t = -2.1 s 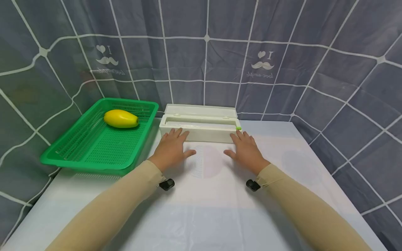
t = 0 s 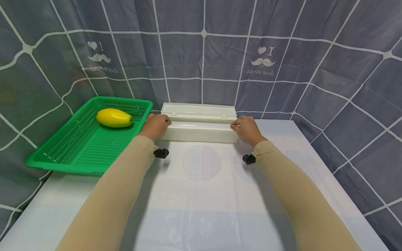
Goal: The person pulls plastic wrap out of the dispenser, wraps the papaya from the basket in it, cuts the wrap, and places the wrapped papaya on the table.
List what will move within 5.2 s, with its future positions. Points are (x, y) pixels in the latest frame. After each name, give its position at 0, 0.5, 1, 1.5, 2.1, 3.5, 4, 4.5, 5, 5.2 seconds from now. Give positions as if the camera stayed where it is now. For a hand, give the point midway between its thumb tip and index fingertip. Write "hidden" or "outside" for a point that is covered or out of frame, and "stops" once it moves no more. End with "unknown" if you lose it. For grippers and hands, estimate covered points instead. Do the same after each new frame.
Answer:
left hand: (168, 122) (167, 121) (166, 119) (166, 118) (164, 120) (161, 116) (160, 113) (158, 111) (156, 109) (156, 108)
right hand: (229, 126) (230, 125) (231, 122) (232, 120) (230, 123) (235, 120) (236, 118) (238, 116) (240, 114) (240, 113)

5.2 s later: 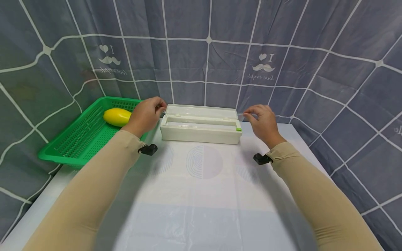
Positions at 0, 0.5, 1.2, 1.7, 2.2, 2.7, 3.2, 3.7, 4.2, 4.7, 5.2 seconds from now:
clear plastic wrap sheet: (203, 119) (204, 118) (204, 115) (203, 113) (203, 112) (203, 111) (203, 110) (203, 109) (202, 115) (200, 129) (200, 143)
left hand: (162, 108) (161, 105) (159, 100) (155, 96) (151, 96) (149, 94) (146, 92) (142, 91) (141, 100) (142, 123) (144, 153)
right hand: (242, 114) (245, 112) (250, 107) (251, 104) (253, 104) (255, 104) (259, 102) (262, 103) (264, 116) (263, 137) (258, 161)

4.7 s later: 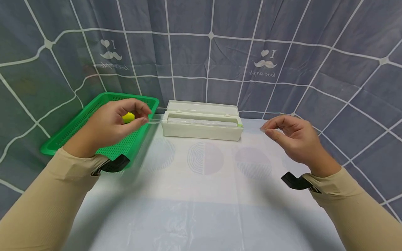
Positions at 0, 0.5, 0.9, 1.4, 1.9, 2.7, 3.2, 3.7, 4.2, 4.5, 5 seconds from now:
clear plastic wrap sheet: (203, 125) (204, 139) (203, 149) (202, 158) (202, 161) (201, 164) stops
left hand: (145, 119) (147, 148) (156, 157) (165, 168) (167, 175) (166, 184) (164, 187) (164, 183) stops
right hand: (266, 134) (261, 157) (253, 171) (243, 173) (238, 174) (233, 186) (231, 193) stops

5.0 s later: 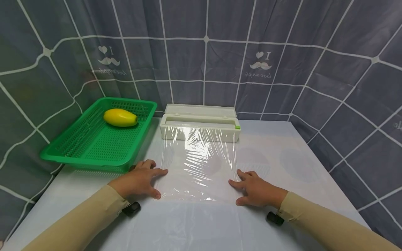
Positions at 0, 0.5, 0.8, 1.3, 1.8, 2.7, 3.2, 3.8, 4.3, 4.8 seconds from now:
left hand: (162, 185) (162, 185) (161, 185) (160, 186) (157, 182) (150, 129) (126, 113) (121, 119) unknown

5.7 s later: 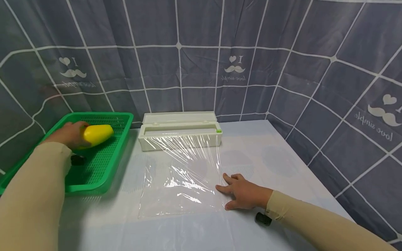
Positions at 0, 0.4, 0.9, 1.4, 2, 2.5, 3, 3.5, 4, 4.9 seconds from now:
yellow papaya: (97, 135) (98, 129) (105, 123) (122, 127) (150, 142) (168, 156) (183, 167) (189, 171) stops
clear plastic wrap sheet: (182, 176) (183, 176) (183, 176) (182, 176) (182, 176) (182, 176) (185, 182) (187, 186) stops
left hand: (86, 135) (87, 130) (98, 124) (115, 128) (142, 142) (160, 156) (176, 166) (182, 171) stops

